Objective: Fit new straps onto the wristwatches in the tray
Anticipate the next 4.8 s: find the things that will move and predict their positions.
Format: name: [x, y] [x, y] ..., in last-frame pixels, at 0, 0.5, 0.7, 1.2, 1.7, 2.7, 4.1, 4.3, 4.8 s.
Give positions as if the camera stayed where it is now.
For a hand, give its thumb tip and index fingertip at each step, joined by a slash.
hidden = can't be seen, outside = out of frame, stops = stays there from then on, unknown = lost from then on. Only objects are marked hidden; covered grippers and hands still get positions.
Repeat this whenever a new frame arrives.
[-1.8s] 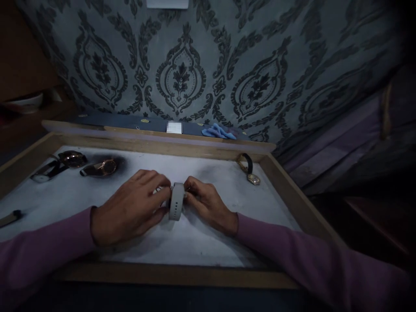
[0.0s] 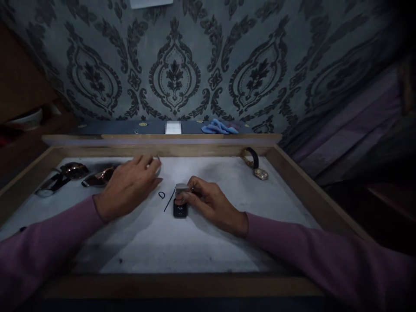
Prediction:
black smartwatch body: [180, 209] [175, 211] [173, 204] [176, 201] stops
grey strap with holes: [156, 161] [156, 174] stops
grey strap with buckle: [181, 190] [174, 185] [169, 186] [174, 219] [189, 235] [175, 244] [171, 242] stops
small metal screwdriver: [190, 189] [191, 193] [190, 199] [191, 193] [188, 192] [188, 193] [185, 194] stops
left hand: [161, 176]/[160, 172] [178, 193]/[184, 193] [173, 197]/[175, 198] [163, 216]/[173, 219] [180, 221]/[173, 233] [175, 221]/[180, 204] [178, 219]/[182, 200] stops
right hand: [182, 193]/[186, 198] [185, 191]/[189, 197] [181, 200]/[184, 208] [187, 193]/[193, 200] [183, 189]/[189, 196] [183, 189]/[185, 195] [178, 194]/[184, 199] stops

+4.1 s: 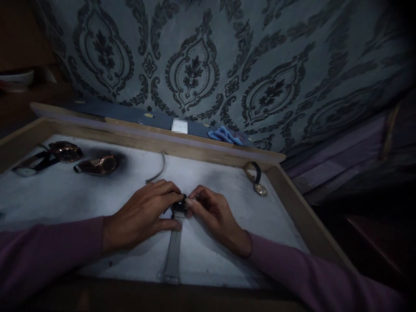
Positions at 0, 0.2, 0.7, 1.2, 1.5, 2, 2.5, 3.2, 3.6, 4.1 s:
small metal screwdriver: [192, 200] [192, 200] [191, 203] [189, 205] [188, 205] [188, 204] [185, 207] [187, 204] [186, 203] [185, 207]
right hand: [186, 199]/[189, 204] [186, 200]/[190, 206] [186, 202]/[189, 208] [185, 204]/[187, 211] [186, 203]/[187, 210] [184, 203]/[186, 208] [184, 207]/[184, 213] [183, 203]/[187, 208] [183, 204]/[186, 209] [182, 207]/[183, 214]

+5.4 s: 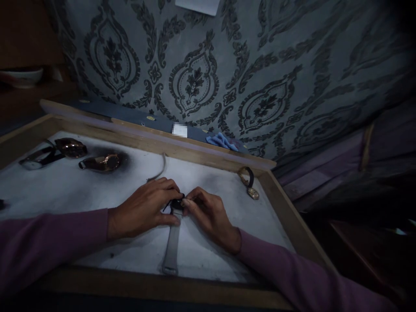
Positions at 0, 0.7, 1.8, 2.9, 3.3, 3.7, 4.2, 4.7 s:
grey strap with buckle: [172, 244] [172, 245] [172, 245] [172, 245] [172, 245] [172, 244] [181, 206] [184, 198]
left hand: [180, 222]/[183, 206] [180, 222]/[184, 204] [180, 221]/[183, 204] [181, 221]/[185, 204] [181, 220]/[186, 203] [180, 221]/[185, 203] [173, 206]/[186, 204] [178, 211]/[180, 214]
right hand: [183, 200]/[186, 205] [180, 200]/[182, 206] [179, 203]/[181, 210] [182, 200]/[185, 206] [181, 202]/[184, 210] [188, 190]/[190, 198] [188, 199]/[186, 205] [185, 204]/[184, 210]

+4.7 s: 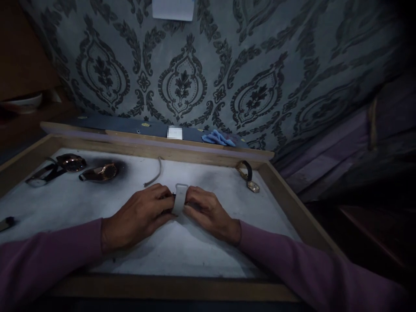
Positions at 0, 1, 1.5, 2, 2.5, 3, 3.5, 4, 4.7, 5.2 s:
grey strap with buckle: [180, 198] [182, 201] [163, 172] [161, 182] [157, 185] stops
small metal screwdriver: hidden hidden hidden [193, 184] [196, 182] [194, 184] [194, 185] [198, 185] [205, 185] [205, 187]
left hand: [174, 212]/[177, 214] [174, 216]/[176, 224] [159, 183]/[153, 191] [158, 190]/[157, 188] [172, 207]/[171, 201] [174, 206]/[170, 202] [170, 205]/[171, 203] [171, 208]/[175, 205] [210, 227]/[213, 219] [203, 226]/[209, 219]
right hand: [179, 204]/[180, 210] [181, 202]/[176, 206] [180, 202]/[177, 206] [187, 181]/[190, 188] [189, 183]/[194, 178] [190, 188]/[191, 178] [191, 186]/[192, 177] [193, 187]/[194, 179] [200, 185]/[199, 179] [201, 187]/[200, 181]

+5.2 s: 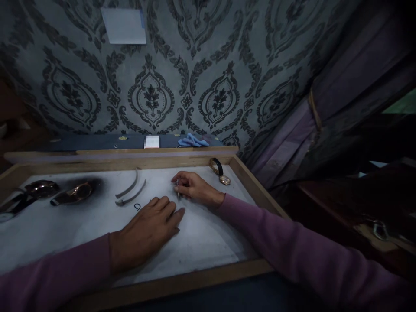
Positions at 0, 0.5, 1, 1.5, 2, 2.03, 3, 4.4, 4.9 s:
small metal screwdriver: [178, 189] [187, 193] [192, 207] [193, 209] [191, 212] [191, 212] [192, 211] [188, 210] [187, 212]
left hand: [176, 225]/[182, 217] [171, 222]/[181, 216] [174, 219]/[184, 214] [173, 220]/[184, 215] [178, 226]/[179, 222] [178, 227]/[179, 222] [178, 227]/[177, 225] [175, 222]/[177, 226] [167, 209]/[181, 213]
right hand: [174, 189]/[173, 184] [178, 195]/[187, 189] [191, 206]/[199, 209] [197, 209]/[199, 213] [195, 210]/[199, 217] [195, 210]/[200, 217] [195, 211]/[199, 217] [195, 209]/[199, 220] [191, 212]/[196, 220]

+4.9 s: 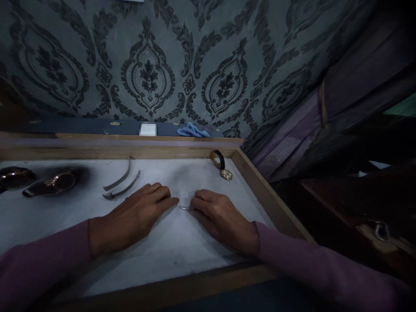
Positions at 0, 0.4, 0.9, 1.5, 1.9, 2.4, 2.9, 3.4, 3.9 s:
left hand: [163, 205]/[178, 209] [164, 207]/[172, 215] [162, 207]/[173, 212] [159, 207]/[172, 214] [158, 208]/[169, 217] [160, 211]/[168, 216] [158, 212]/[170, 214] [155, 211]/[167, 215] [153, 210]/[165, 217]
right hand: [190, 208]/[194, 218] [186, 210]/[189, 218] [185, 210]/[189, 220] [185, 209]/[189, 218] [185, 206]/[189, 214] [186, 205]/[189, 214] [185, 204]/[191, 213] [186, 200]/[192, 213] [185, 200]/[191, 212]

